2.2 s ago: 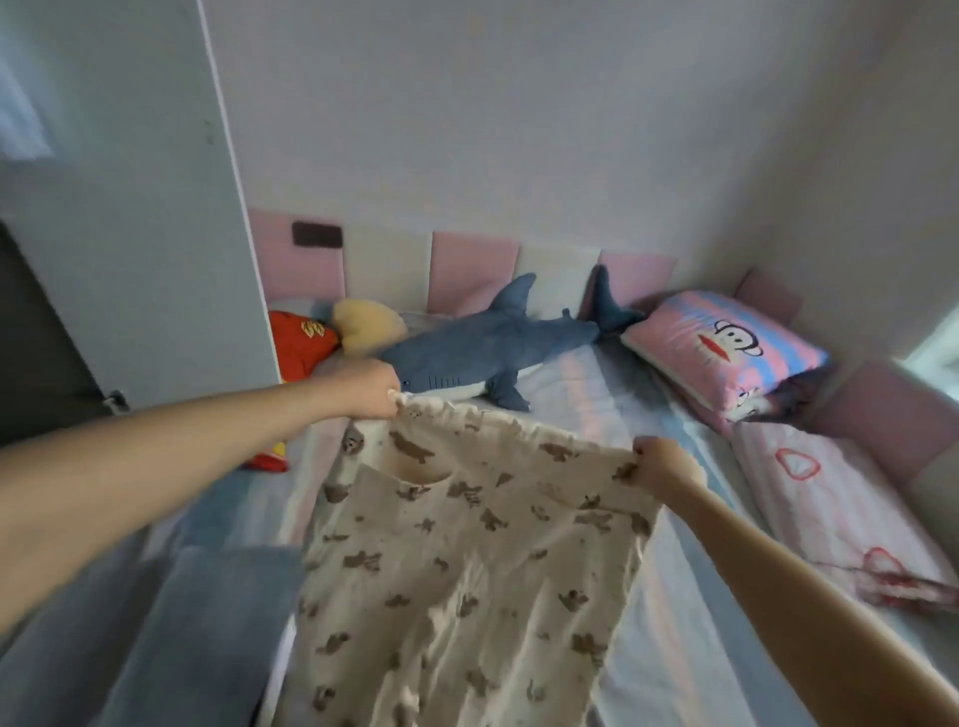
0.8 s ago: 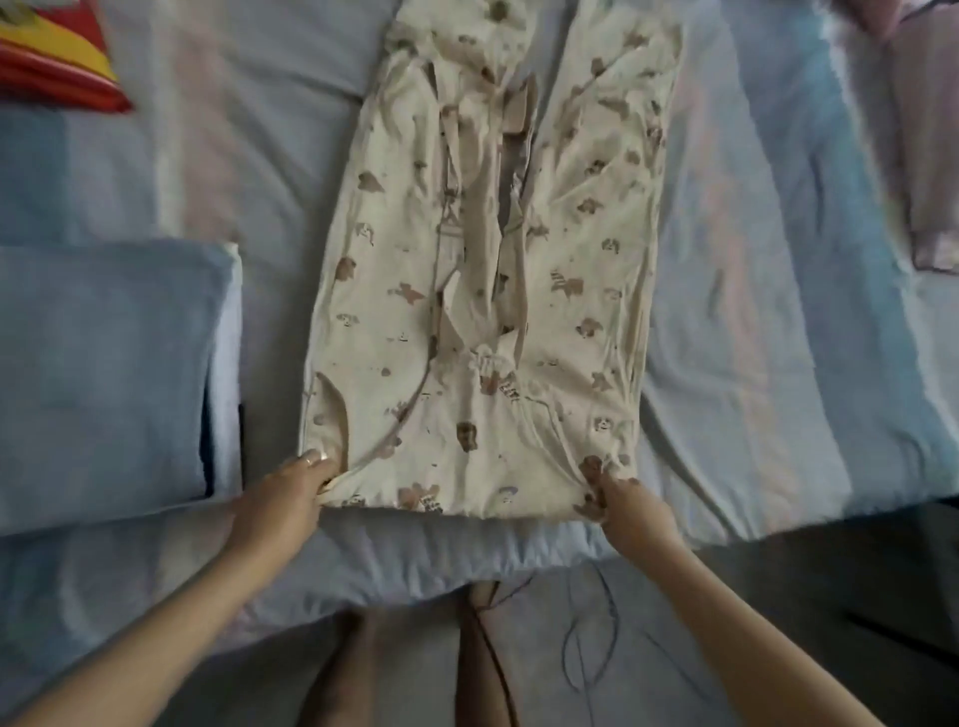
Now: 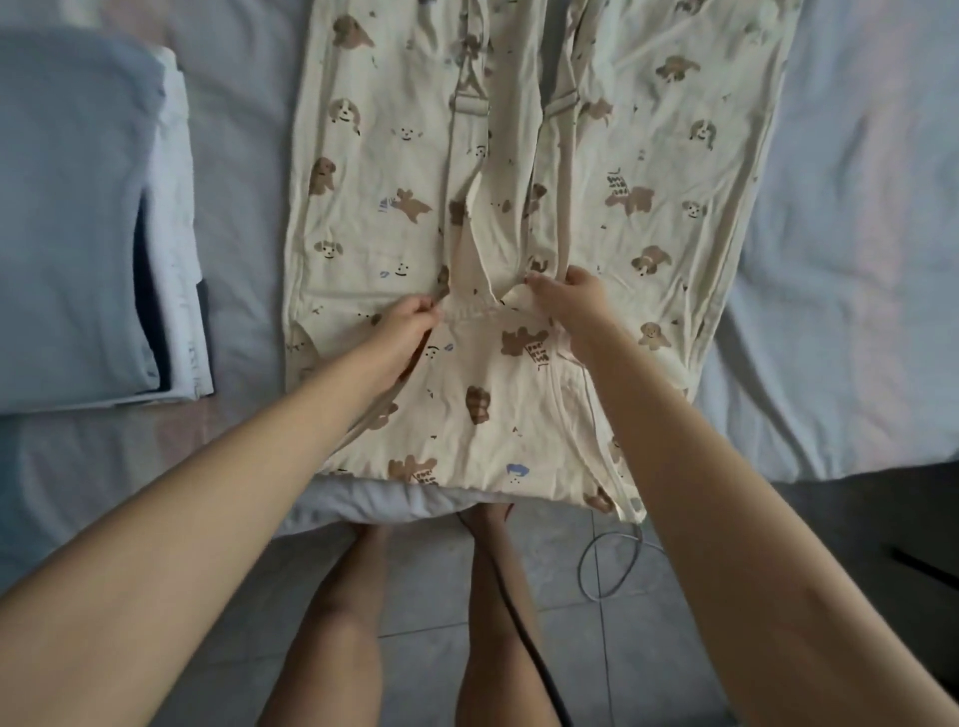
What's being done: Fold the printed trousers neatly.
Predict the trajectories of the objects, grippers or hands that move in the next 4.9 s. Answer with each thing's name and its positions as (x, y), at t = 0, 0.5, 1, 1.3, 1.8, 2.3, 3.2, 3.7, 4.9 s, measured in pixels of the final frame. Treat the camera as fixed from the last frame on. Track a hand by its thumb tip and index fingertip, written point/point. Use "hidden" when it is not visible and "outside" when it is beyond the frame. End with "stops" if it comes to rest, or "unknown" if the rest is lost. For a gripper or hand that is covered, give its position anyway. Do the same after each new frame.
cream dog-print trousers: (502, 247) (511, 268) (509, 271) (508, 275) (508, 279) (510, 259) (536, 92) (558, 103) outside
left hand: (442, 315)/(448, 313) (427, 326)/(430, 311) (444, 309)/(448, 309) (471, 339)/(443, 318) (442, 331)/(419, 310) (456, 388)/(466, 333) outside outside outside
right hand: (528, 270)/(535, 278) (564, 302)/(569, 299) (568, 296)/(569, 287) (559, 460)/(575, 452) (583, 453)/(575, 427) (546, 361)/(571, 314) outside outside outside

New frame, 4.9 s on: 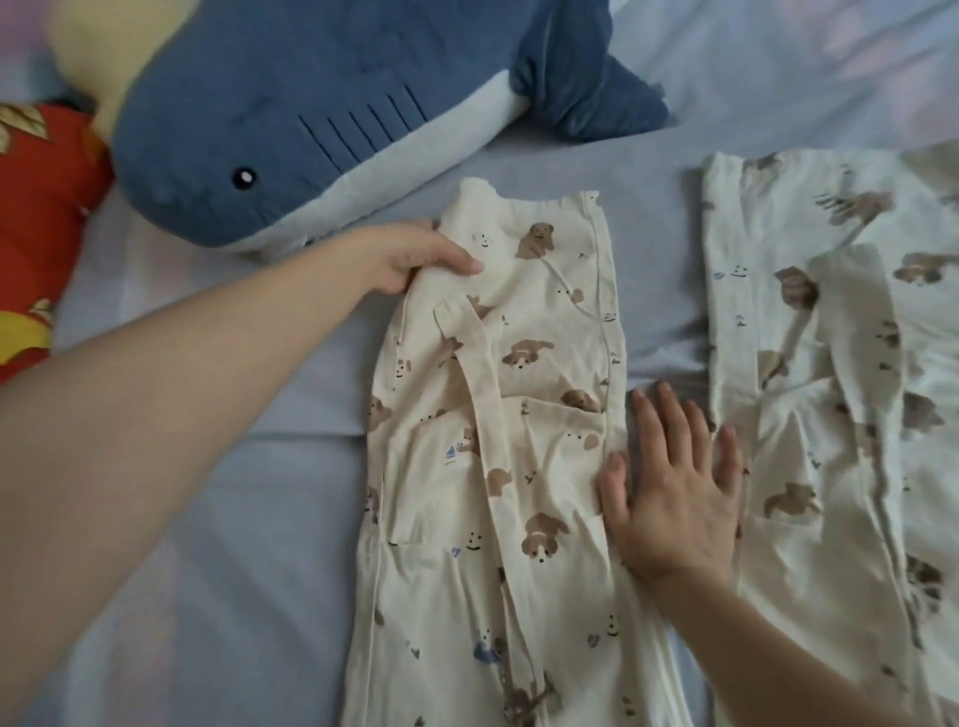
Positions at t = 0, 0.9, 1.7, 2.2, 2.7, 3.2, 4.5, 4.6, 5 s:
cream dog-print trousers: (547, 525) (565, 566) outside outside hidden hidden hidden hidden hidden
left hand: (477, 274)/(468, 252) (524, 282)/(519, 245) outside outside unknown
right hand: (618, 454)/(647, 397) (619, 451)/(647, 389) outside outside unknown

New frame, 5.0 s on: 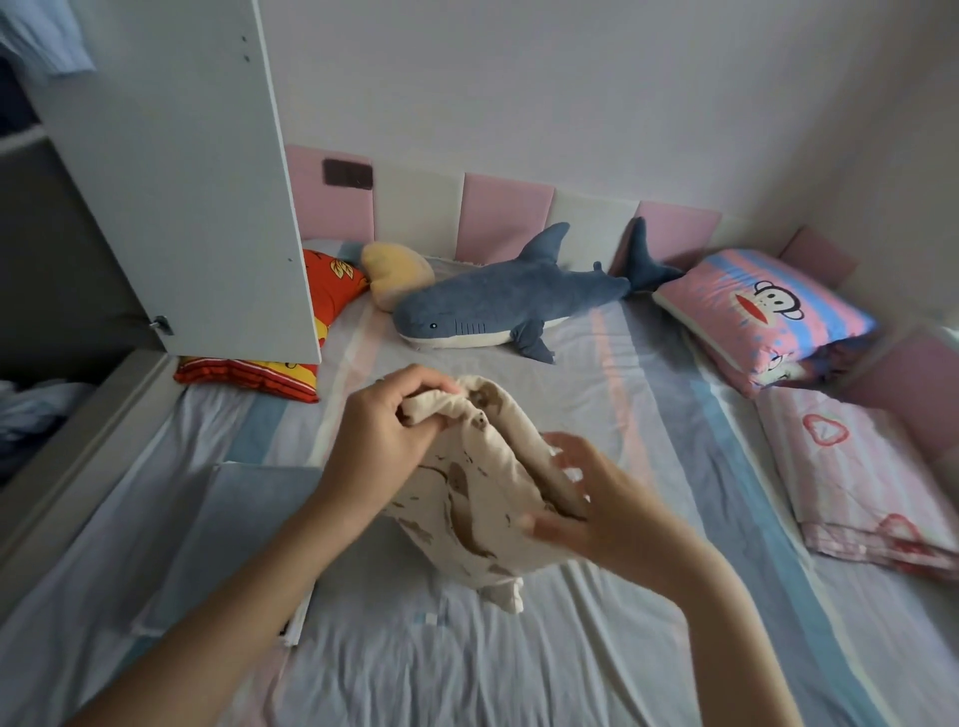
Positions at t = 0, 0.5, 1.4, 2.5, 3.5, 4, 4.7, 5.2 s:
cream dog-print trousers: (479, 487) (475, 311) (559, 76) (530, 359) (469, 565) (494, 519) (506, 497) (505, 492)
left hand: (459, 411)/(456, 396) (432, 76)/(423, 30) outside (453, 362)/(482, 343) (395, 599)/(409, 579) (471, 448)/(466, 435) stops
right hand: (508, 530)/(533, 432) (614, 141)/(605, 89) outside (595, 398)/(593, 381) (490, 601)/(497, 565) (543, 492)/(551, 479) (566, 429)/(564, 431) (571, 415)/(581, 414)

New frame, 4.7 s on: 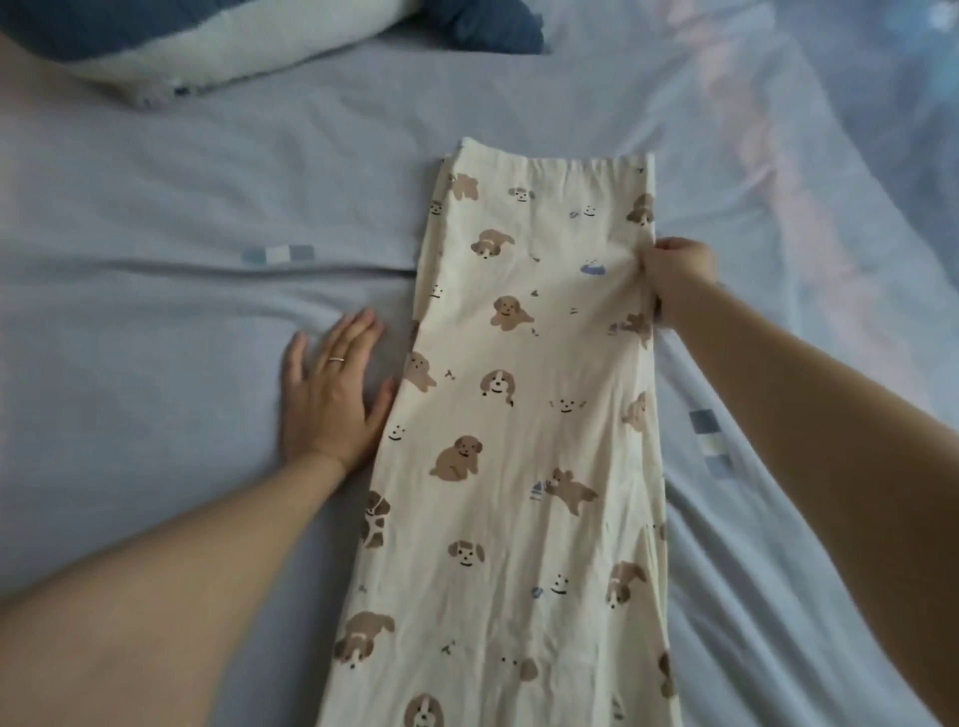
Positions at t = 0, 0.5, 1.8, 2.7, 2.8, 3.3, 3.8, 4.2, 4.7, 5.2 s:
cream dog-print trousers: (517, 450) (511, 444) (491, 650) outside outside (510, 555) (521, 580) (513, 601) (511, 624) outside
left hand: (390, 376)/(376, 324) (389, 372)/(373, 321) (376, 442)/(371, 405) outside outside outside/(336, 725) outside outside outside outside
right hand: (635, 244)/(633, 253) (650, 201)/(674, 189) (632, 601)/(676, 544) outside outside outside outside outside outside outside

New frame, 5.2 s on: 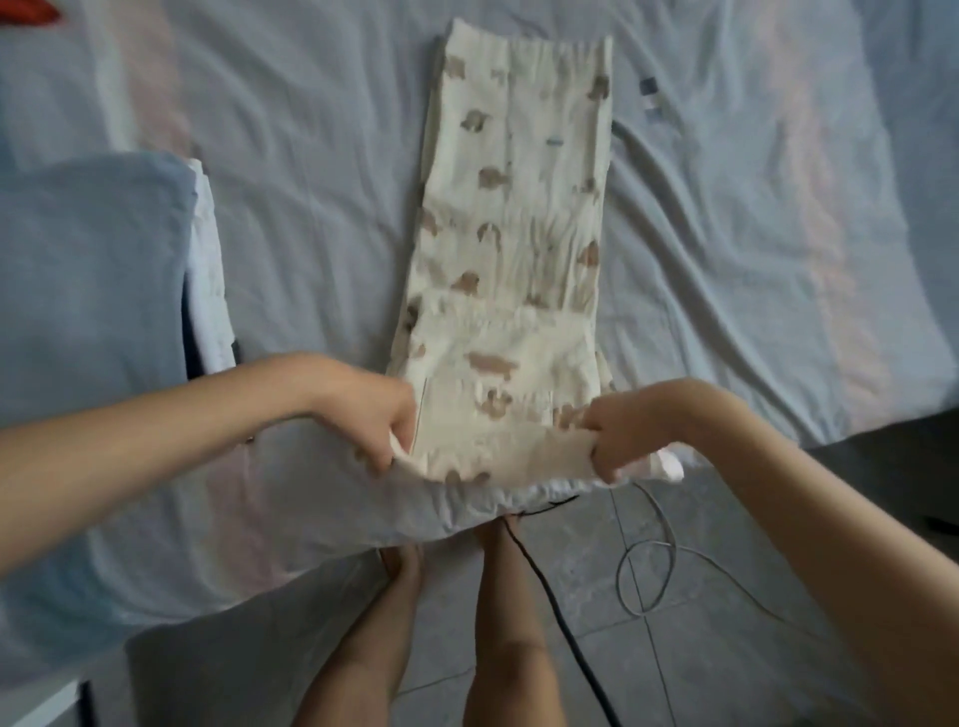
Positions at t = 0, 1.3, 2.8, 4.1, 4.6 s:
cream dog-print trousers: (502, 300) (508, 296) (99, 35) (96, 327) (72, 307)
left hand: (379, 472)/(379, 473) (478, 243)/(459, 184) outside outside (23, 345)/outside
right hand: (608, 472)/(586, 458) (519, 221)/(541, 164) outside (124, 361)/(167, 348) (10, 355)/(43, 265)

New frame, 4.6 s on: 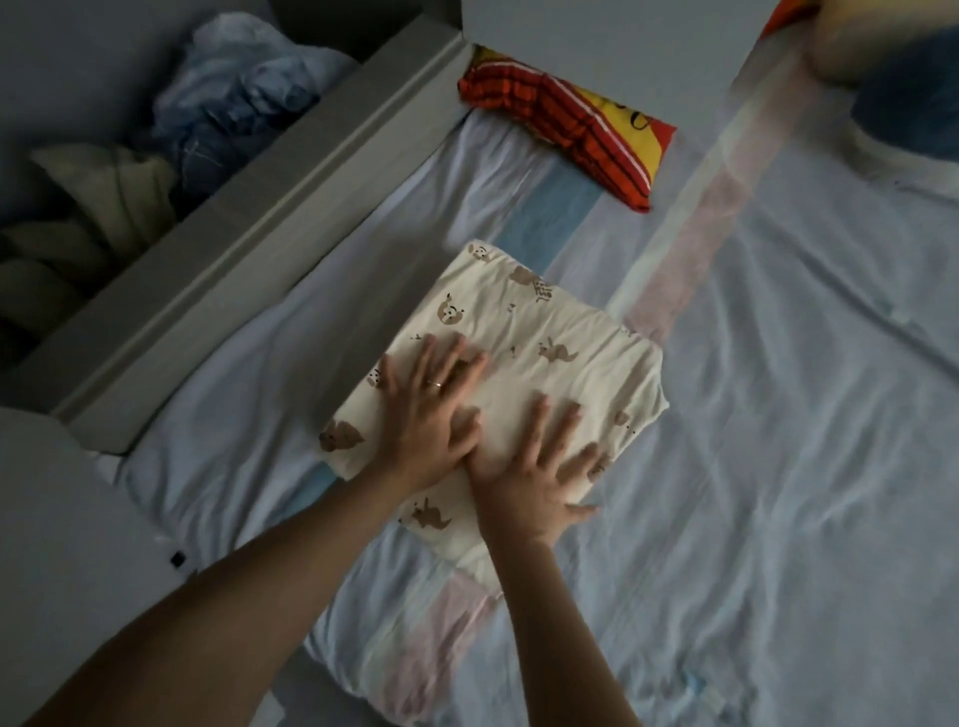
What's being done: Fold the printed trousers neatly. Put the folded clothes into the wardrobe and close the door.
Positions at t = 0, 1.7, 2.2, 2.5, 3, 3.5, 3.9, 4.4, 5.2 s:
cream dog-print trousers: (502, 397) (529, 398) hidden hidden hidden hidden hidden hidden hidden
left hand: (474, 419)/(481, 355) (480, 398)/(452, 406) unknown
right hand: (475, 433)/(549, 400) (594, 415)/(575, 439) unknown

